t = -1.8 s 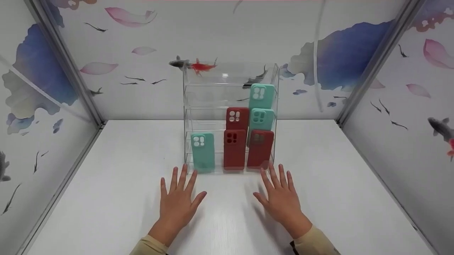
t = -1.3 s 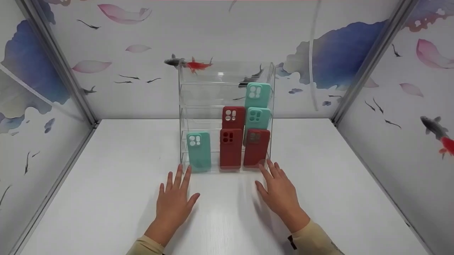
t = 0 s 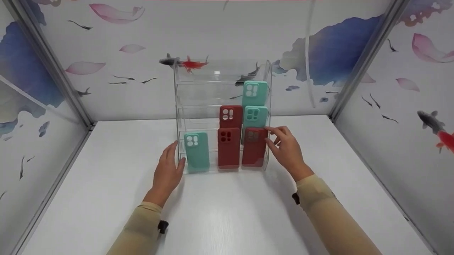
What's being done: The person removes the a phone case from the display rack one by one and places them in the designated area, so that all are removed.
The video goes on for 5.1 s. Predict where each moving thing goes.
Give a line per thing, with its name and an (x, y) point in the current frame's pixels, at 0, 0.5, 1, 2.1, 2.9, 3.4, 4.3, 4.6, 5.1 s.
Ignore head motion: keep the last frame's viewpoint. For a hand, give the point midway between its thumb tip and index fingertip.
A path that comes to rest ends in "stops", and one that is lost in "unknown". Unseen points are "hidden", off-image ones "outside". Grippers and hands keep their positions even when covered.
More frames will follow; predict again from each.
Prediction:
dark red phone case: (255, 147) (255, 147) (255, 149) (251, 143) (221, 165) (204, 188) (197, 202) (196, 207) (196, 209)
right hand: (268, 134) (269, 135) (269, 135) (264, 131) (237, 149) (219, 167) (212, 178) (210, 182) (210, 185)

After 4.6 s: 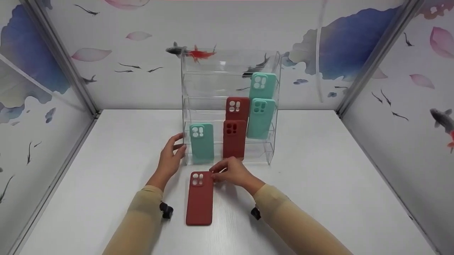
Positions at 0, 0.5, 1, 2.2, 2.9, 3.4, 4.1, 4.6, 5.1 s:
right hand: (214, 174) (214, 176) (214, 178) (235, 146) (247, 126) stops

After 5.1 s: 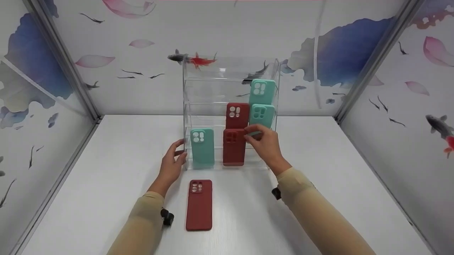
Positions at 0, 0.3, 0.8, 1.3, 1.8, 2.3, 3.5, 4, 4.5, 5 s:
dark red phone case: (234, 147) (233, 148) (235, 143) (232, 141) (230, 147) (228, 164) (226, 191) (225, 200) stops
right hand: (248, 133) (248, 134) (250, 131) (249, 128) (247, 132) (241, 144) (237, 168) (234, 178) stops

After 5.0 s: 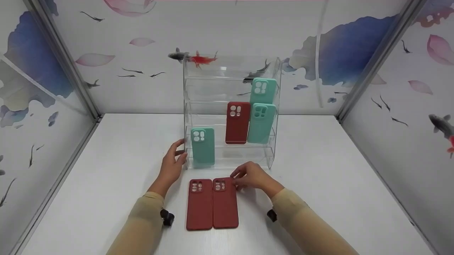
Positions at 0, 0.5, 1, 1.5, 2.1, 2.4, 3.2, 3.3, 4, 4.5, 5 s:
right hand: (235, 180) (235, 181) (235, 182) (235, 183) (232, 175) (228, 165) (218, 134) (217, 132) (217, 132) (218, 132) (222, 132)

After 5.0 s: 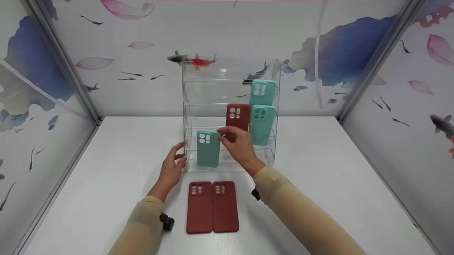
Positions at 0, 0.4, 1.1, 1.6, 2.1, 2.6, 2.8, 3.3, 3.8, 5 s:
mint green phone case: (208, 149) (211, 146) (220, 144) (232, 154) (246, 162) (253, 176) (253, 182) (252, 199) (251, 205) (251, 206)
right hand: (222, 135) (225, 133) (236, 130) (247, 137) (262, 144) (267, 154) (266, 160) (261, 174) (258, 180) (259, 183)

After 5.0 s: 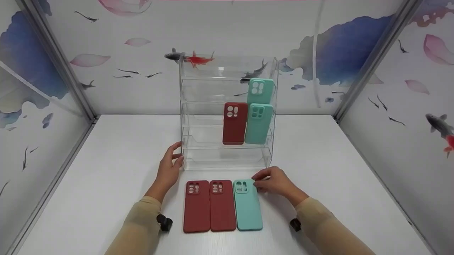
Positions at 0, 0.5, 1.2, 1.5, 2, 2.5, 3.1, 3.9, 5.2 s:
right hand: (256, 182) (257, 182) (259, 171) (262, 163) (267, 149) (275, 133) (278, 113) stops

